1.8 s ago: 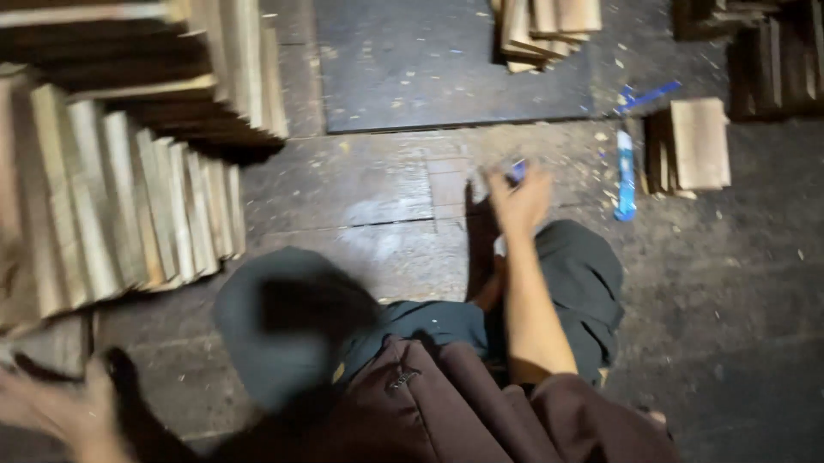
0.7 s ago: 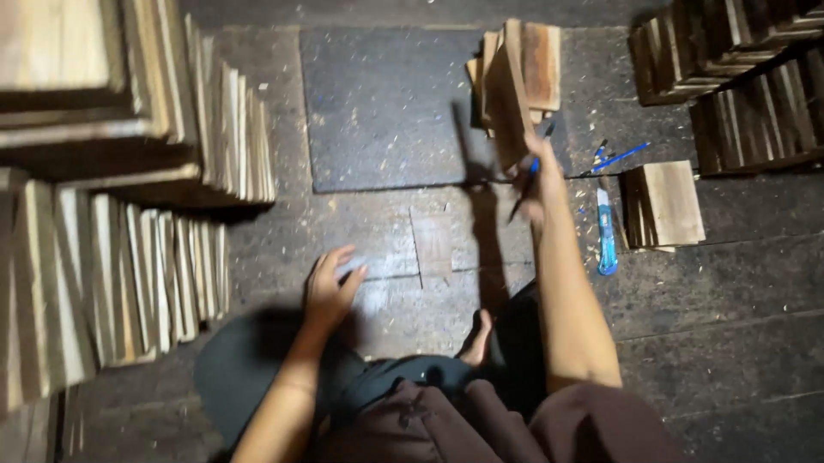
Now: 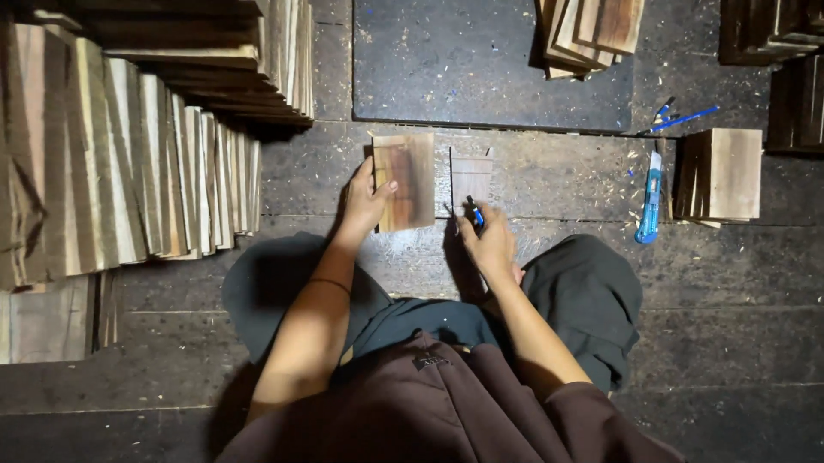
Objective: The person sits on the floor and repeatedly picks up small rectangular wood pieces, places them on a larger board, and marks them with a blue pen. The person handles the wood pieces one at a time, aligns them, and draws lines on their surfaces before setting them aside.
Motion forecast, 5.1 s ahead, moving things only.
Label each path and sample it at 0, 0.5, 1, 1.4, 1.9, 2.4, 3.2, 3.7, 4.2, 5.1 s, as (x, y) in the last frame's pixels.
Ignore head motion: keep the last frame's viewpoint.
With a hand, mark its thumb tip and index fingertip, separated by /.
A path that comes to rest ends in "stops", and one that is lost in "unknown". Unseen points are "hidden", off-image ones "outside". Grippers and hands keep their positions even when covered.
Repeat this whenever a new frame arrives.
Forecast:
wood board with reddish-dark streak: (404, 181) (414, 174) (428, 180) (426, 152) (402, 179) (400, 173) (405, 161) stops
thin notched wooden template: (471, 181) (471, 181) (471, 181) (471, 181) (471, 181) (471, 181) (444, 172) (460, 171) (400, 163) (397, 155)
blue pen with black end: (478, 219) (482, 200) (481, 209) (482, 206) (426, 246) (486, 220) (460, 207) (474, 205) (428, 208) (419, 201)
left hand: (395, 181)/(372, 152) (398, 177)/(382, 146) (409, 196)/(414, 199) (379, 181)/(383, 168) (388, 186)/(377, 167) (406, 227)/(367, 158) (404, 215)/(382, 158) (380, 185)/(373, 159) (386, 187)/(383, 160) (364, 187)/(364, 158)
right hand: (462, 219)/(472, 207) (459, 202)/(481, 180) (472, 179)/(456, 173) (452, 194)/(463, 167) (405, 249)/(402, 227) (452, 218)/(484, 188) (429, 210)/(468, 173) (444, 207)/(484, 177) (405, 212)/(429, 187) (376, 210)/(408, 166)

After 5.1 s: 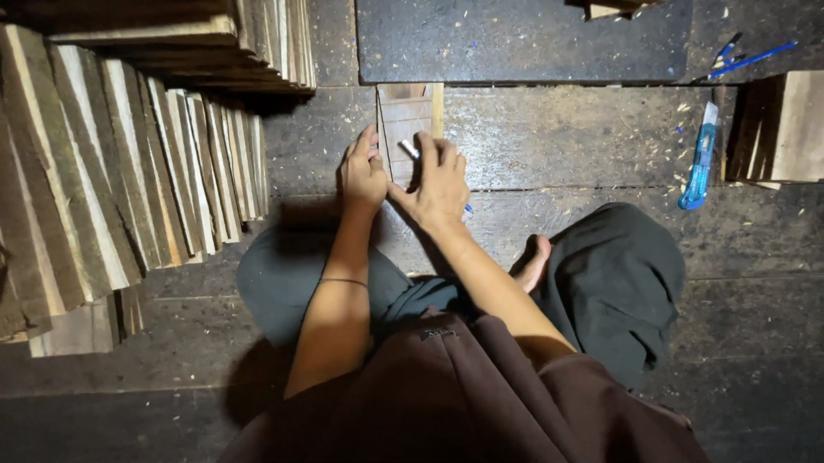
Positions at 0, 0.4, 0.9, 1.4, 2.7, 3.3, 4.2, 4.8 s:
wood board with reddish-dark streak: (411, 134) (411, 136) (409, 140) (420, 131) (432, 125) (413, 142) (416, 142) (403, 135)
thin notched wooden template: (408, 132) (494, 130) stops
blue pen with black end: (434, 175) (498, 164) (462, 180) (464, 145) (488, 116) (456, 173) (454, 174) (473, 180)
left hand: (373, 159)/(371, 126) (379, 155)/(374, 128) (403, 152)/(384, 129) (394, 132)/(398, 141) (413, 143)/(400, 112) (397, 136)/(391, 121) (390, 148)/(379, 123) (396, 169)/(373, 157)
right hand: (387, 187)/(421, 136) (474, 172)/(501, 144) (457, 173)/(444, 155) (439, 127)/(441, 94) (448, 101)/(463, 100) (421, 185)/(448, 161) (429, 199)/(444, 153) (451, 163)/(452, 164)

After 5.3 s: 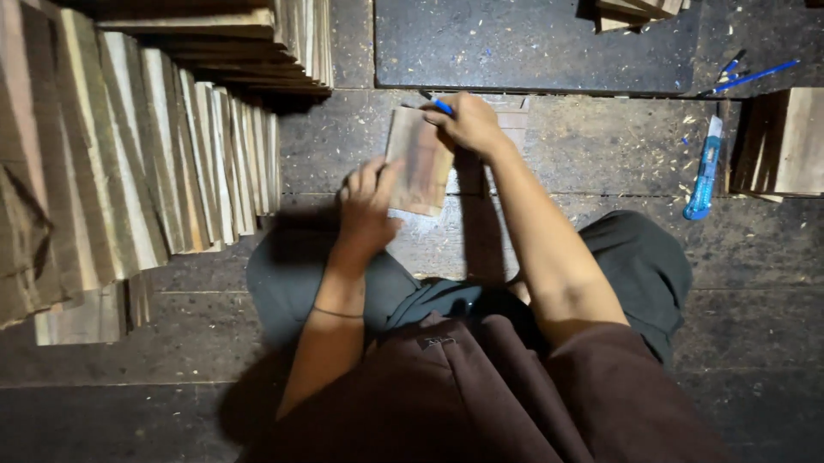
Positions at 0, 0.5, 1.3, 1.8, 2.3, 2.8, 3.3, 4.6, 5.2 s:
wood board with reddish-dark streak: (418, 161) (413, 152) (422, 141) stops
thin notched wooden template: (510, 126) (501, 135) (425, 137) stops
blue pen with black end: (445, 109) (527, 165) (434, 172) (446, 182) (445, 181) (446, 181) (445, 181) (469, 187) (482, 179)
left hand: (399, 228)/(399, 164) (407, 213)/(396, 148) (402, 161)/(390, 129) (408, 172)/(399, 138) (408, 173)/(397, 132) (411, 171)/(399, 131) (411, 171)/(399, 131) (421, 181)/(417, 139) (422, 182)/(415, 141)
right hand: (426, 117)/(425, 111) (482, 172)/(522, 142) (407, 172)/(447, 137) (425, 188)/(441, 159) (425, 185)/(440, 156) (425, 185)/(441, 156) (426, 185)/(442, 156) (453, 173)/(456, 182) (463, 168)/(469, 184)

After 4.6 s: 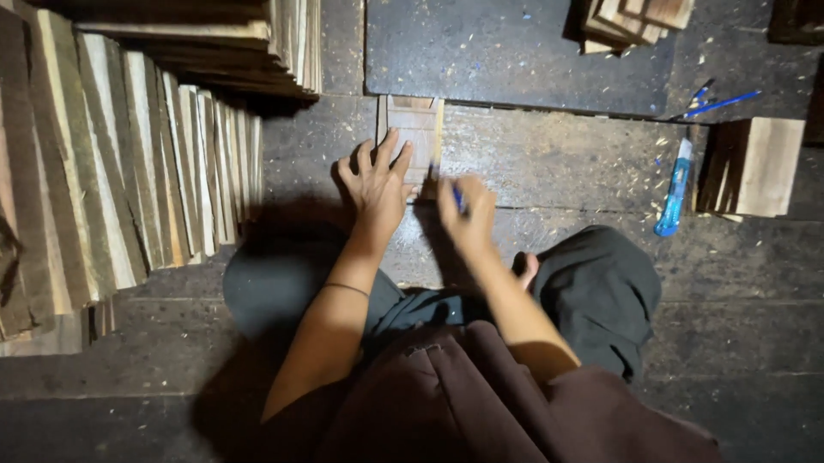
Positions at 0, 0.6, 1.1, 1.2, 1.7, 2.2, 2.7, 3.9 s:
blue pen with black end: (458, 198) (471, 191) (477, 160) (467, 228) (467, 181) (457, 231) (409, 214) hidden
left hand: (410, 189)/(408, 147) (411, 190)/(406, 148) (412, 192)/(408, 150) (410, 190)/(408, 150) (412, 192)/(408, 150) (411, 189)/(409, 148) (396, 129)/(401, 132) (387, 98)/outside
right hand: (443, 184)/(445, 193) (453, 179)/(458, 195) (459, 148)/(457, 163) (442, 217)/(443, 232) (452, 168)/(452, 172) (438, 224)/(439, 231) (400, 213)/(395, 203) (370, 174)/(379, 136)

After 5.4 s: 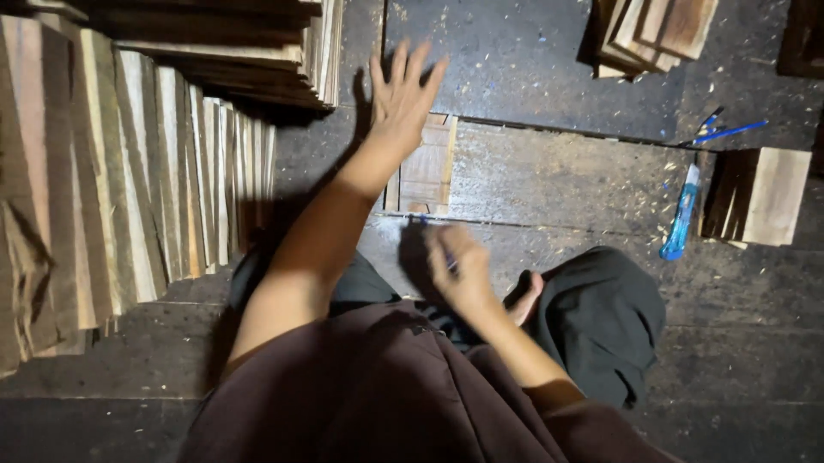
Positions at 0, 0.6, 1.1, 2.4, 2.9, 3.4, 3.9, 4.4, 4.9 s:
blue pen with black end: (439, 246) (453, 138) (446, 126) (454, 244) (411, 254) (422, 246) (438, 252) (422, 248) (410, 259)
left hand: (389, 118)/(445, 56) (421, 208)/(419, 159) (415, 201)/(418, 161) (419, 197)/(424, 164) (407, 199)/(420, 164) stops
right hand: (435, 241)/(428, 237) (436, 128)/(441, 122) (425, 120)/(428, 118) (432, 231)/(432, 230) (401, 247)/(399, 249) (412, 237)/(408, 232) (430, 244)/(425, 237) (413, 236)/(407, 234) (398, 249)/(392, 250)

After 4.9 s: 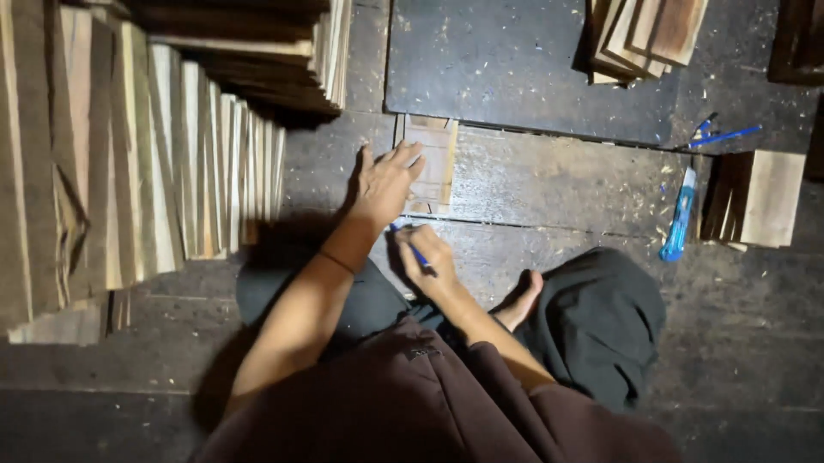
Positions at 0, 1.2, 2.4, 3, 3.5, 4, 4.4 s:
wood board with reddish-dark streak: (426, 165) (426, 165) (424, 167) (408, 275) (94, 373) (42, 310) (45, 320)
thin notched wooden template: (426, 163) (426, 163) (505, 185) stops
blue pen with black end: (415, 251) (478, 152) (501, 205) (496, 206) (493, 209) (497, 208) (555, 206)
left hand: (409, 194)/(423, 162) (410, 196)/(423, 162) (444, 202)/(406, 137) (418, 328)/(362, 251) (153, 407)/(25, 367) (115, 325)/outside (162, 318)/(61, 315)
right hand: (403, 241)/(398, 242) (465, 136)/(465, 142) (474, 215)/(509, 196) (472, 218)/(504, 198) (472, 219)/(501, 202) (476, 222)/(505, 203) (538, 194)/(573, 189)

